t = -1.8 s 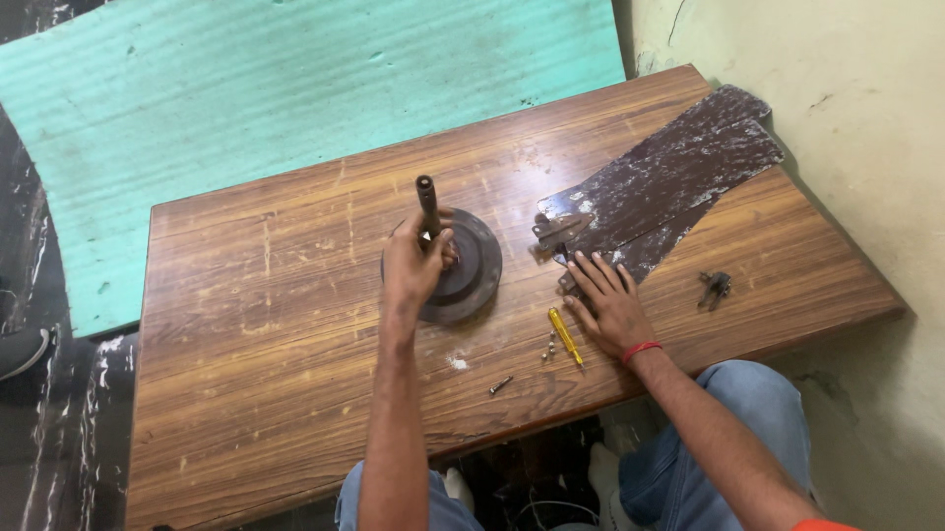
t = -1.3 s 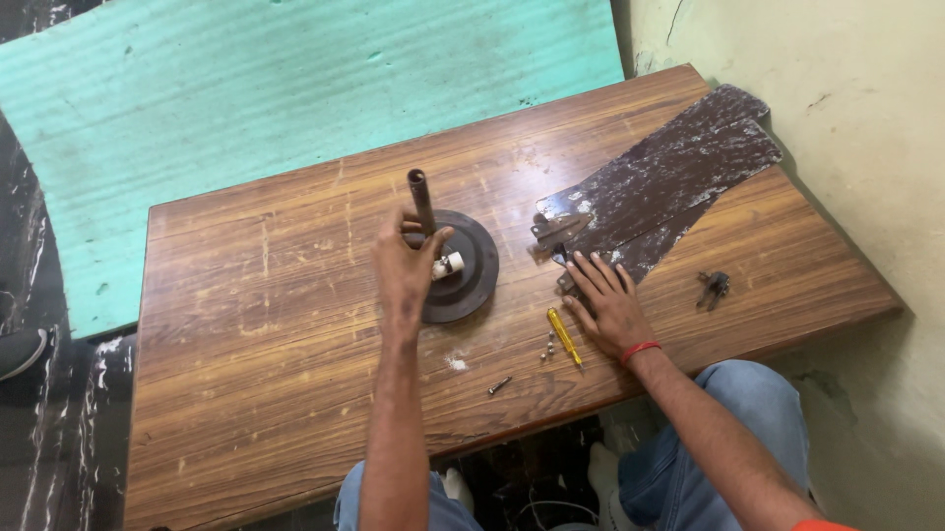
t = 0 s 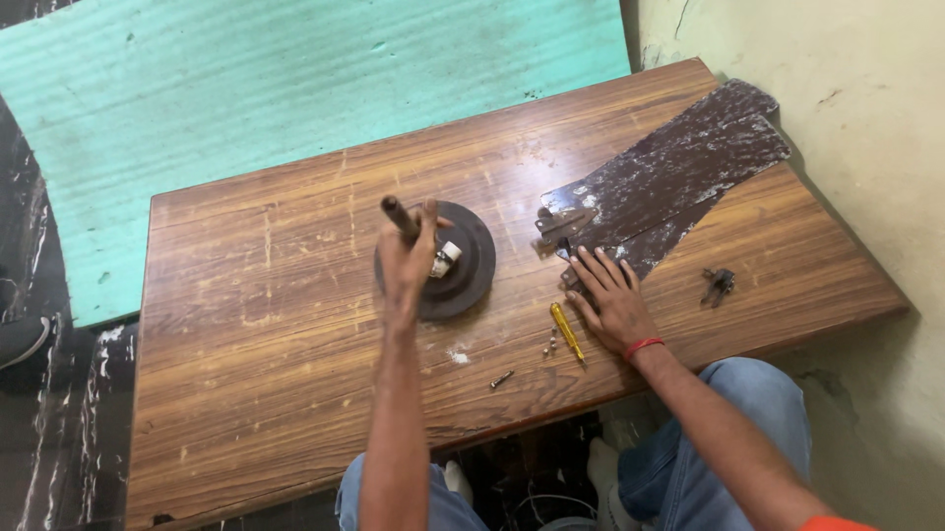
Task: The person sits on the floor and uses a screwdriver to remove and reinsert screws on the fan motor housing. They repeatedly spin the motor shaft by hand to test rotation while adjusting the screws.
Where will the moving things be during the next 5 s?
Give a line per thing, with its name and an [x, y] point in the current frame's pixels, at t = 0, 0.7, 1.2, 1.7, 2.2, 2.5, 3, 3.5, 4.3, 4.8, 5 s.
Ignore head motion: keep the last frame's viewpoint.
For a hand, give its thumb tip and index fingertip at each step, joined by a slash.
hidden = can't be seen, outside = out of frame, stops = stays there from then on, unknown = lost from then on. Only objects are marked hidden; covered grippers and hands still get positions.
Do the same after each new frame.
ceiling fan motor with shaft: [439, 260] [443, 265] [479, 259] [434, 262] [421, 258] [421, 255] [431, 271] [450, 271] [463, 265] [467, 275] [468, 277]
left hand: [432, 209]/[444, 235] [348, 207]/[370, 243] [358, 223]/[383, 250] [323, 266]/[355, 268] [327, 284]/[357, 279] [336, 275]/[358, 270] [344, 279]/[369, 274] [364, 276]/[389, 276] [375, 269]/[399, 273] [381, 276]/[405, 276] [388, 278]/[413, 280]
right hand: [570, 296]/[573, 259] [570, 296]/[574, 259] [568, 298]/[571, 259] [565, 297]/[568, 260] [564, 297]/[568, 260] [565, 297]/[568, 260] [565, 298]/[567, 260] [563, 298]/[565, 261] [561, 288]/[561, 257] [517, 285]/[501, 272] [520, 271]/[509, 256]

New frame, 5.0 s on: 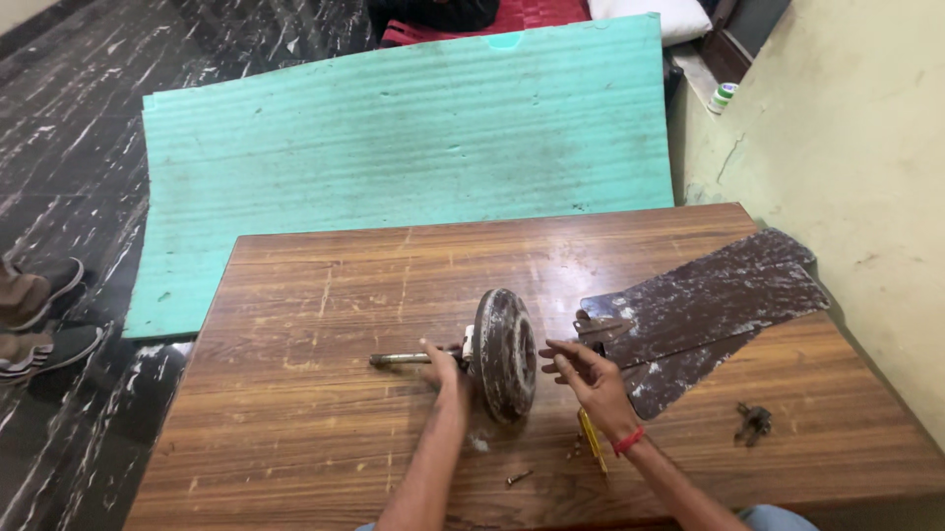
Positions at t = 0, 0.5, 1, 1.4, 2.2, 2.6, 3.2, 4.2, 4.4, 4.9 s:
ceiling fan motor with shaft: [501, 355] [500, 348] [495, 340] [494, 345] [492, 349] [488, 343] [487, 341] [488, 339] stops
right hand: [560, 362]/[550, 344] [542, 371]/[540, 349] [535, 378]/[537, 348] [532, 383]/[535, 348] [533, 386]/[536, 350] [535, 385]/[538, 348] [543, 380]/[542, 356] [616, 324]/[619, 315] [621, 319]/[620, 322] [604, 337]/[602, 335]

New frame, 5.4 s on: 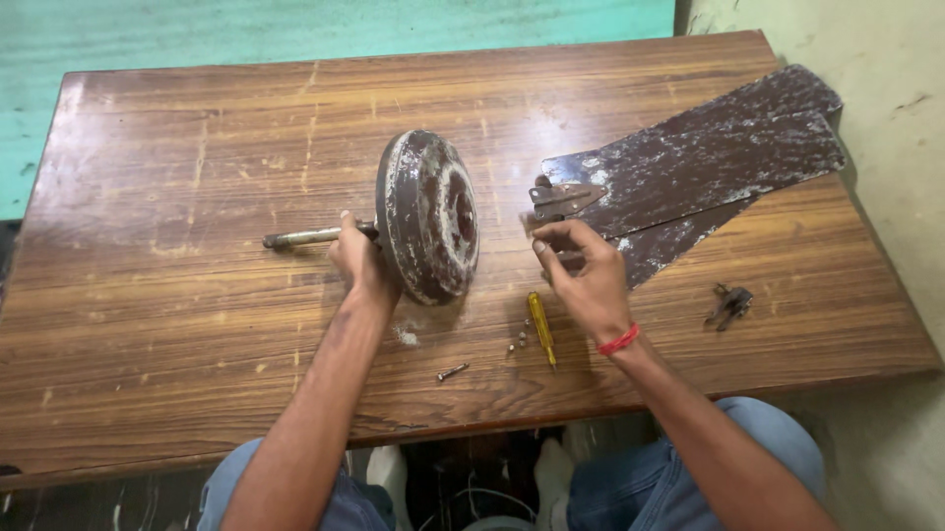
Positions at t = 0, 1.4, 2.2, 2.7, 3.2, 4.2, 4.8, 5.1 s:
yellow screwdriver: [540, 327] [540, 327] [540, 327] [540, 327] [540, 327] [540, 327] [542, 325] [547, 308]
left hand: [342, 218]/[368, 222] [361, 212]/[393, 219] [362, 213]/[385, 221] [360, 217]/[386, 221] stops
right hand: [539, 248]/[537, 235] [535, 289]/[531, 276] [511, 313]/[507, 301] [577, 266]/[503, 257] [522, 311]/[521, 288] [534, 312]/[528, 288] [536, 312]/[543, 278] [543, 290]/[550, 272]

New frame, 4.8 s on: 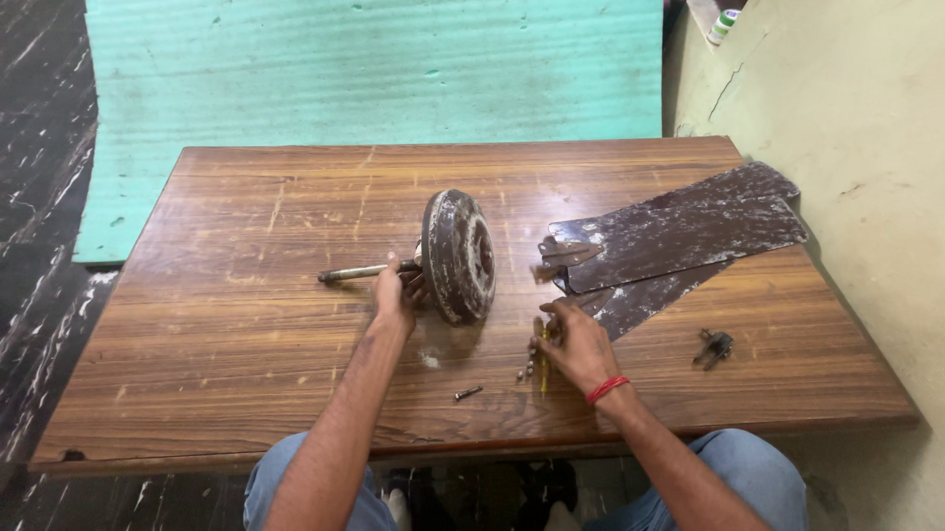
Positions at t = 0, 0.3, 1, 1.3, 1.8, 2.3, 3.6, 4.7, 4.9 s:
ceiling fan motor with shaft: [453, 257] [455, 260] [451, 256] [452, 255] [453, 258] [453, 258] [452, 261] [500, 225] [496, 219]
yellow screwdriver: [545, 355] [548, 339] [549, 294] [539, 298] [542, 288] [540, 297] [537, 310] [583, 293] [586, 293]
left hand: [390, 256]/[416, 264] [390, 256]/[416, 265] [389, 254]/[413, 266] [387, 252]/[415, 262] [391, 255]/[415, 264] [390, 255]/[416, 264] [393, 256]/[409, 266] [461, 251]/[457, 243] [484, 255]/[482, 239]
right hand: [539, 341]/[546, 313] [546, 320]/[552, 306] [558, 292]/[565, 276] [541, 304]/[541, 285] [548, 299]/[562, 273] [540, 303]/[544, 281] [537, 307]/[540, 288] [544, 292]/[564, 250] [545, 291]/[564, 253]

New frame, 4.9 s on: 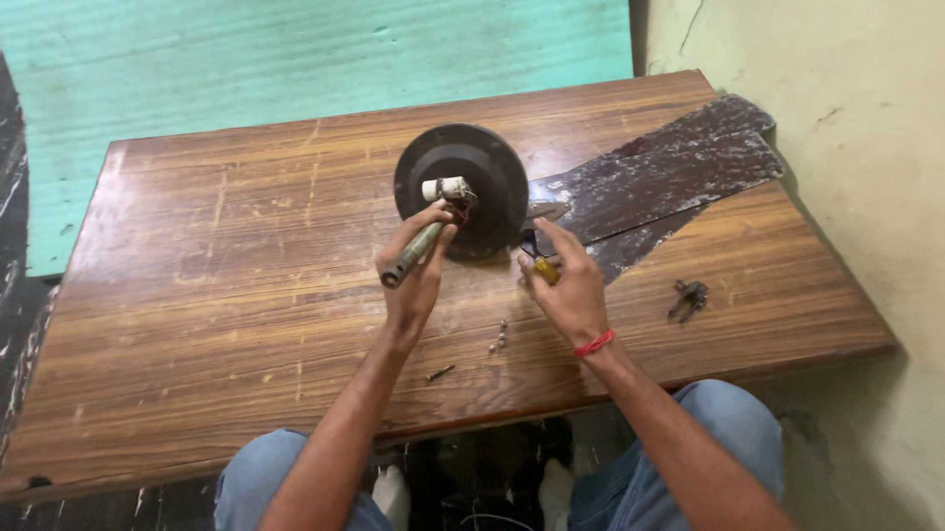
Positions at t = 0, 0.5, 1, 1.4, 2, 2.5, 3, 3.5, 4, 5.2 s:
ceiling fan motor with shaft: [459, 192] [442, 192] [431, 209] [430, 225] [400, 227] [407, 231] [423, 229] [414, 208] [407, 218] [428, 262]
yellow screwdriver: [545, 270] [549, 267] [559, 253] [588, 242] [564, 296] [568, 344] [538, 345] [550, 325] [554, 315] [552, 292]
left hand: [451, 231]/[446, 215] [463, 242]/[460, 223] [488, 264]/[506, 239] [496, 280]/[514, 263] [477, 254]/[472, 231] [475, 278]/[477, 254] [466, 303]/[475, 280] [452, 228]/[450, 213] [392, 179]/[383, 162] [350, 145]/[365, 184]
right hand: [521, 262]/[537, 220] [524, 256]/[535, 226] [538, 245]/[534, 230] [570, 228]/[555, 226] [544, 253]/[512, 284] [535, 281]/[504, 302] [510, 332]/[482, 341] [516, 296]/[500, 302] [522, 292]/[512, 296] [520, 289]/[514, 292]

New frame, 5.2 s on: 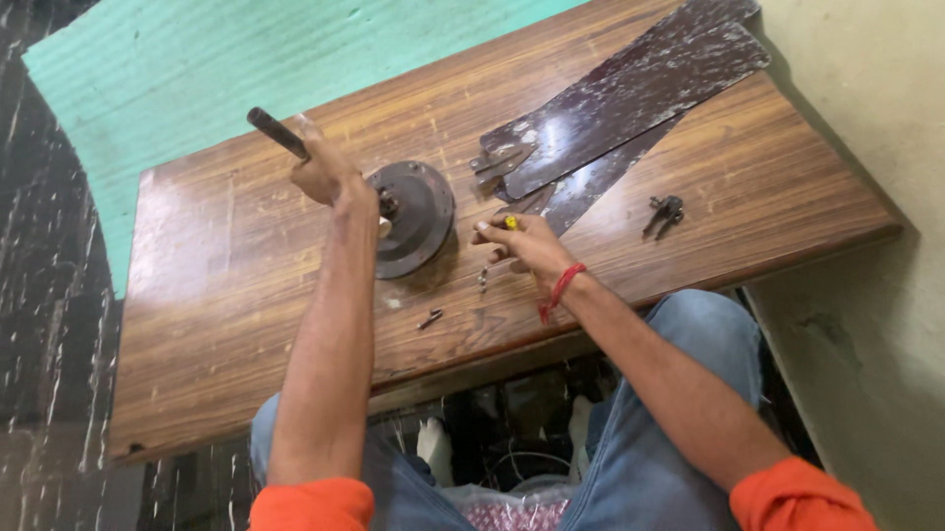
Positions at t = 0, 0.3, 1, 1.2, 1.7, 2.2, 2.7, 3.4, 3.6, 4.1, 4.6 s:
ceiling fan motor with shaft: [400, 218] [398, 215] [395, 221] [390, 222] [388, 222] [383, 216] [391, 210] [384, 208] [388, 204] stops
yellow screwdriver: [514, 226] [510, 235] hidden hidden hidden [560, 158] [545, 145] hidden hidden hidden hidden
brown paint-flecked fan blade: [628, 106] [628, 106] [628, 106] [628, 106] [628, 106] [628, 106] [610, 104] [609, 137] [616, 136] [626, 138] [631, 137]
left hand: [302, 118]/[324, 153] [301, 115]/[325, 158] [347, 134]/[354, 179] [372, 138]/[370, 178] [387, 128]/[392, 176] [380, 123]/[392, 171] [391, 129]/[402, 166] [389, 148]/[390, 159] [415, 173]/[372, 159] [427, 178]/[374, 162] [449, 179]/[370, 163]
right hand: [481, 227]/[479, 232] [485, 239]/[481, 233] [492, 246]/[491, 236] [484, 249]/[486, 240] [527, 184]/[517, 185] [495, 178]/[478, 143] [481, 184]/[460, 154] [466, 217]/[454, 183] [467, 215]/[456, 181] [469, 207]/[461, 175] [473, 201]/[464, 169]

